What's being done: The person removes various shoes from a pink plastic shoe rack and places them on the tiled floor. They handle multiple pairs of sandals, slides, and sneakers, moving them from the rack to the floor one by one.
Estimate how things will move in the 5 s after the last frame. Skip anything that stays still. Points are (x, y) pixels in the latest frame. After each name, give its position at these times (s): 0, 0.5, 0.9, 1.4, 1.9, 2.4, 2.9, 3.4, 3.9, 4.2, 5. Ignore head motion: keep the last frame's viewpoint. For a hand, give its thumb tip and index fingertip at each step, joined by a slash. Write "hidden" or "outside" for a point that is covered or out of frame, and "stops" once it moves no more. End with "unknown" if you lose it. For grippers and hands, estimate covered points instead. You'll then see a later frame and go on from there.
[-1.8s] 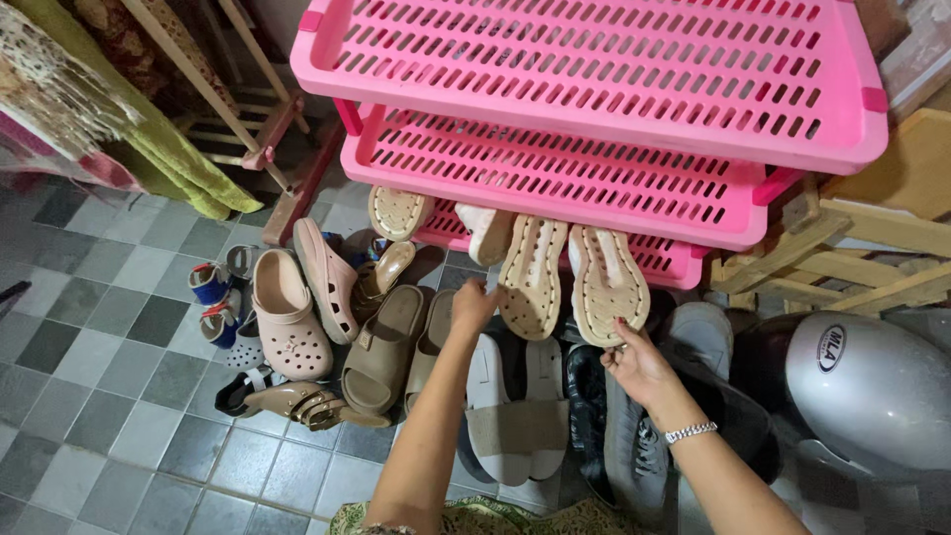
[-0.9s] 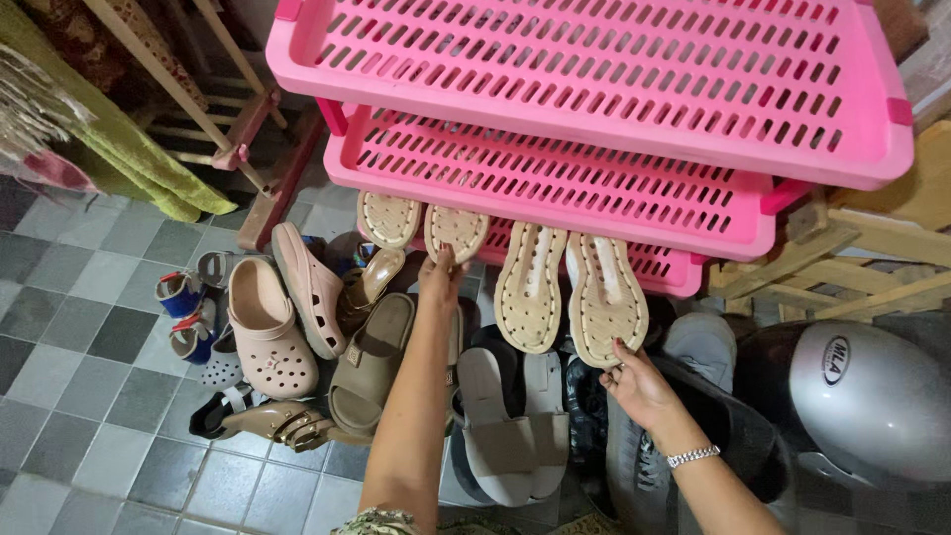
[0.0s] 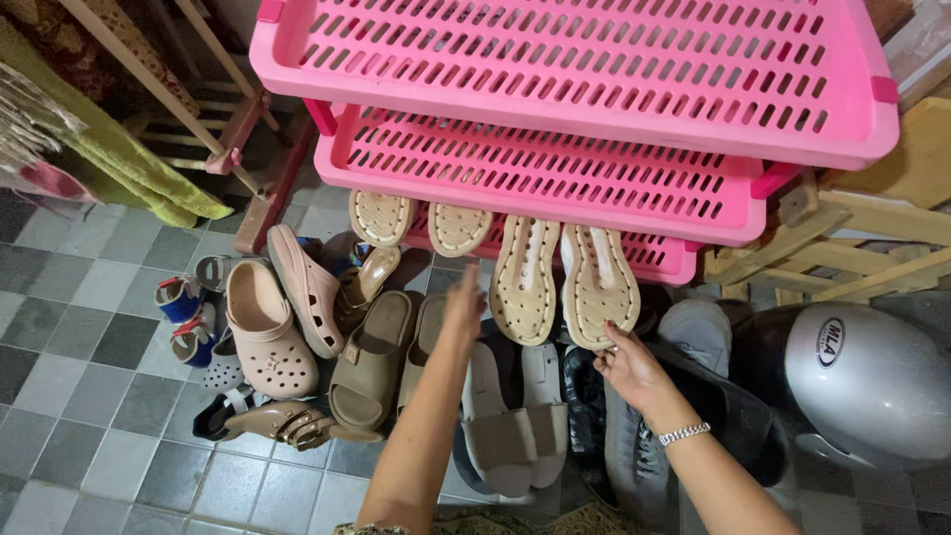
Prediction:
white slide sandal with beige sole: (599, 288) (599, 290) (589, 296) (604, 298) (644, 327) (616, 336) (524, 329) (375, 433) (285, 526) outside outside
white slide sandal with beige sole: (525, 279) (524, 276) (488, 276) (499, 281) (501, 313) (505, 323) (381, 338) outside outside (46, 520) (61, 505)
left hand: (474, 265)/(476, 279) (509, 284)/(505, 284) (460, 286)/(459, 280) (467, 291)/(475, 290) (463, 309)/(459, 325) (489, 311)/(485, 321) (415, 292)/(386, 291) (104, 460)/(114, 484) (95, 515)/outside (208, 480)/(168, 500) outside/(329, 510)
right hand: (609, 328)/(606, 327) (610, 335)/(607, 328) (607, 339)/(603, 331) (640, 321)/(633, 305) (677, 321)/(666, 306) (648, 323)/(641, 311) (564, 314)/(557, 304) (394, 425)/(387, 409) (360, 458)/(361, 452) (442, 332)/(434, 332) (485, 229)/(490, 225)

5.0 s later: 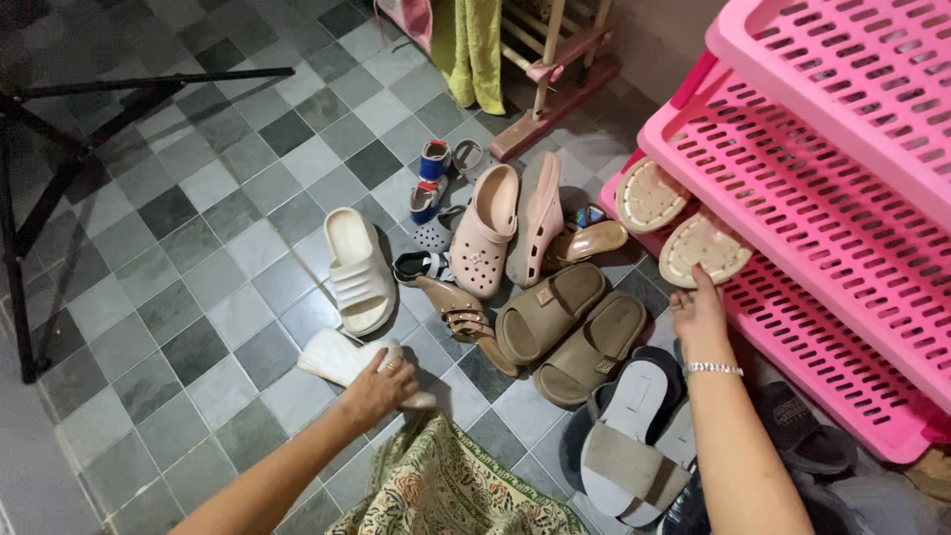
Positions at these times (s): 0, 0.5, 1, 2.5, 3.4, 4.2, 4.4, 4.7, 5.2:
white slide sandal with beige sole: (357, 367) (333, 307) (328, 318) stops
cream slide sandal with beige sole: (704, 250) (696, 307) (463, 326) (415, 337) stops
cream slide sandal with beige sole: (651, 195) (651, 195) (651, 195) (636, 216) (302, 240) (287, 233) stops
left hand: (392, 398)/(414, 382) (368, 337)/(389, 300) (375, 284)/(373, 268) (611, 232)/(611, 233) (357, 275)/(347, 274) (527, 304)/(531, 325) (609, 309)/(630, 342) (730, 326)/(728, 285) (712, 289)/(733, 289)
right hand: (696, 266)/(700, 265) (756, 325)/(744, 316) (503, 361)/(498, 349) (699, 375)/(685, 367) (616, 347)/(604, 344) (618, 348)/(621, 337) (604, 365)/(614, 330) (726, 329)/(681, 301) (715, 315)/(734, 299)

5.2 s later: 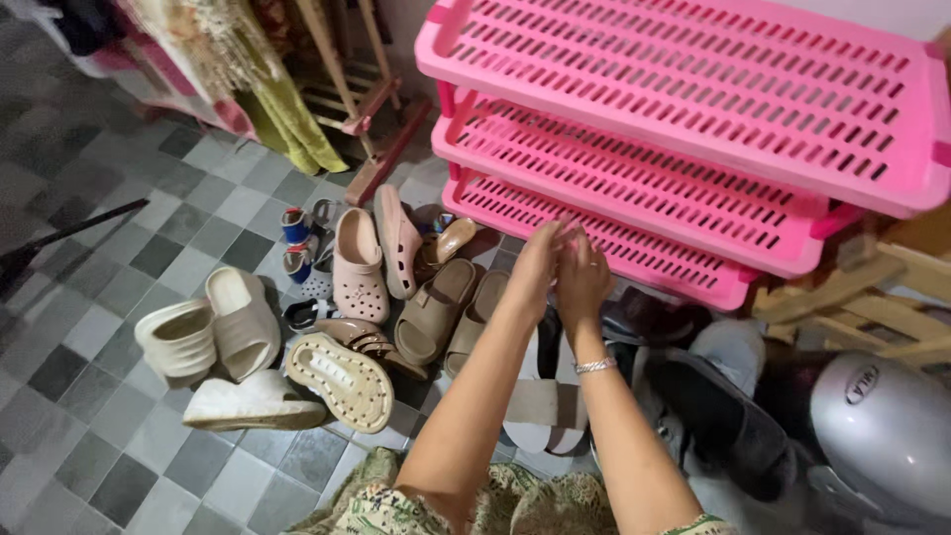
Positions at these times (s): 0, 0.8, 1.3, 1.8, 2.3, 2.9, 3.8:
blue Little Sheep cloth: hidden hidden outside outside outside outside (749, 452)
left hand: (547, 233)/(566, 227) (650, 267)/(643, 271) (643, 295)/(639, 299) (645, 325)/(648, 329) (690, 362)/(689, 361) (694, 382)/(696, 377) (726, 351)/(731, 346)
right hand: (567, 253)/(578, 235) (665, 338)/(666, 323) outside outside outside outside (728, 343)/(729, 330)

